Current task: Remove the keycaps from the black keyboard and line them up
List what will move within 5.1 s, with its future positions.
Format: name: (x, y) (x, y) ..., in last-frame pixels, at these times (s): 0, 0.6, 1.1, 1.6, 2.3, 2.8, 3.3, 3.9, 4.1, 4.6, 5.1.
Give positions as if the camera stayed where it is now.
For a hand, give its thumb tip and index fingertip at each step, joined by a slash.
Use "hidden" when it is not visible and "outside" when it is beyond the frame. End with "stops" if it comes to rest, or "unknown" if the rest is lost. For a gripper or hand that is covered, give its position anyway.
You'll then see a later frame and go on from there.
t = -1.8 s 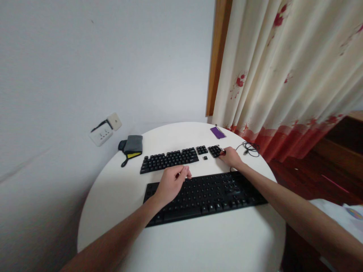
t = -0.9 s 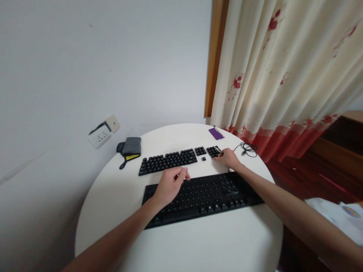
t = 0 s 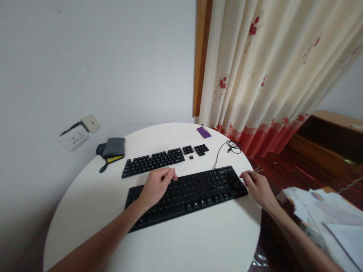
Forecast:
wire keycap puller: (251, 175) (252, 174) (201, 162) (188, 166) (187, 167) (187, 173) (215, 151) (212, 151) (212, 151) (224, 144) (251, 187)
long black keycap: (241, 181) (242, 182) (186, 172) (177, 172) (176, 170) (177, 173) (210, 156) (207, 152) stops
left hand: (174, 170)/(176, 180) (175, 171)/(177, 181) (183, 179)/(183, 170) (177, 174)/(179, 172) (177, 174)/(178, 167) (178, 175)/(176, 165) (171, 168)/(175, 171) (173, 169)/(177, 172) (173, 169)/(178, 173) stops
right hand: (244, 174)/(240, 180) (245, 171)/(243, 180) (195, 158)/(192, 167) (180, 166)/(179, 171) (185, 169)/(179, 170) (182, 173)/(179, 173) (212, 157)/(211, 156) (210, 155)/(210, 154) (209, 155)/(210, 154) (217, 149)/(217, 149) (241, 187)/(245, 191)

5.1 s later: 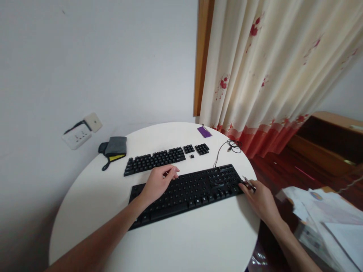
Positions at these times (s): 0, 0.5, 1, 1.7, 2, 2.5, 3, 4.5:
wire keycap puller: (251, 186) (248, 189) (223, 149) (215, 151) (214, 151) (214, 151) (215, 151) (180, 175)
long black keycap: (242, 187) (243, 186) (215, 150) (211, 153) stops
left hand: (176, 169)/(180, 173) (177, 169)/(180, 174) (177, 170)/(180, 176) (176, 170)/(179, 177) (177, 170)/(180, 177) (177, 171)/(180, 178) (177, 171)/(180, 177) (144, 185)/(149, 183)
right hand: (242, 186)/(245, 190) (243, 184)/(245, 191) (217, 150)/(219, 153) (214, 154)/(216, 155) (212, 155)/(214, 155) (211, 155)/(214, 155) (214, 157)/(215, 157) (178, 167)/(172, 176)

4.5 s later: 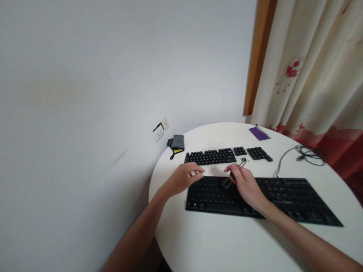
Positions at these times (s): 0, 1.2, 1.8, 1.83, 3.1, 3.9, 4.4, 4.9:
wire keycap puller: (234, 173) hidden (200, 194) (200, 194) (226, 178) (223, 180) (224, 182) (223, 185)
small black keycap: (189, 206) hidden (187, 206) (186, 206) (198, 165) (185, 170) stops
left hand: (202, 174)/(205, 174) (189, 215)/(186, 211) (190, 213)/(192, 203) (189, 213)/(192, 202) (198, 168)/(198, 163) (186, 173)/(183, 171) stops
right hand: (232, 165)/(225, 172) (181, 198)/(186, 201) (191, 193)/(196, 198) (191, 193)/(196, 198) (219, 173)/(217, 178) (218, 175)/(216, 180) (217, 177)/(214, 183) (216, 181)/(214, 186)

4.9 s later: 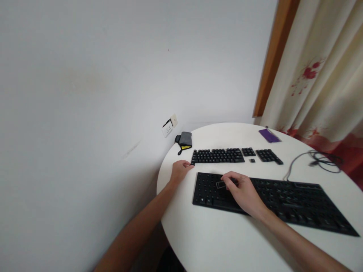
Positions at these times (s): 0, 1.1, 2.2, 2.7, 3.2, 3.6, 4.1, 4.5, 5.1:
wire keycap puller: (231, 182) (203, 190) (225, 183) (225, 183) (226, 182) (228, 182) (229, 184) (230, 184) (233, 183)
small black keycap: (202, 200) hidden (210, 181) (212, 180) (202, 165) (198, 165) stops
left hand: (192, 167)/(190, 166) (206, 179)/(209, 179) (210, 185)/(211, 178) (212, 184)/(213, 180) (201, 167)/(202, 164) (197, 168)/(198, 165) (197, 167)/(198, 158) (198, 166)/(198, 163) (196, 166)/(195, 155)
right hand: (225, 178)/(222, 182) (195, 193)/(199, 201) (216, 178)/(214, 182) (217, 177)/(213, 179) (220, 176)/(215, 179) (222, 177)/(218, 180) (224, 178)/(218, 180) stops

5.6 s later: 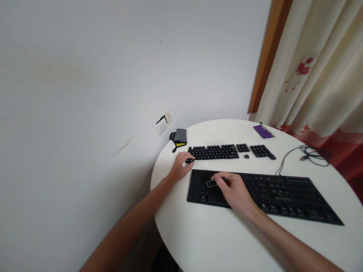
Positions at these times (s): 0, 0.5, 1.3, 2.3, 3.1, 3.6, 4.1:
wire keycap puller: (223, 181) (213, 189) (218, 184) (234, 168) (234, 169) (234, 170) (249, 163)
small black keycap: (203, 199) (203, 199) (206, 193) (216, 166) (197, 160) stops
left hand: (193, 162)/(195, 160) (203, 177)/(205, 178) (203, 175)/(205, 176) (215, 167)/(217, 164) (196, 162)/(197, 160) (196, 162)/(195, 158) (227, 192)/(227, 188)
right hand: (216, 176)/(211, 180) (203, 188)/(207, 198) (211, 178)/(214, 186) (227, 162)/(223, 166) (226, 163)/(222, 168) (226, 164)/(222, 169) (247, 153)/(237, 165)

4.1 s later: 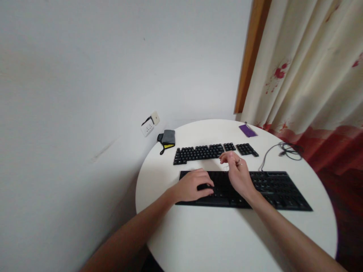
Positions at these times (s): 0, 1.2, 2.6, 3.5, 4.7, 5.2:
wire keycap puller: (233, 162) (219, 174) (219, 174) (219, 175) (248, 170) (250, 194)
black spacebar keycap: (212, 202) (213, 199) (200, 164) (200, 161) stops
left hand: (214, 192)/(214, 188) (218, 203)/(222, 196) (197, 165)/(196, 164) (195, 163)/(195, 162) (202, 163)/(203, 164) (208, 170)/(210, 172)
right hand: (231, 153)/(223, 165) (219, 168)/(221, 173) (219, 169)/(221, 174) (219, 170)/(221, 174) (248, 157)/(240, 166) (243, 184)/(242, 195)

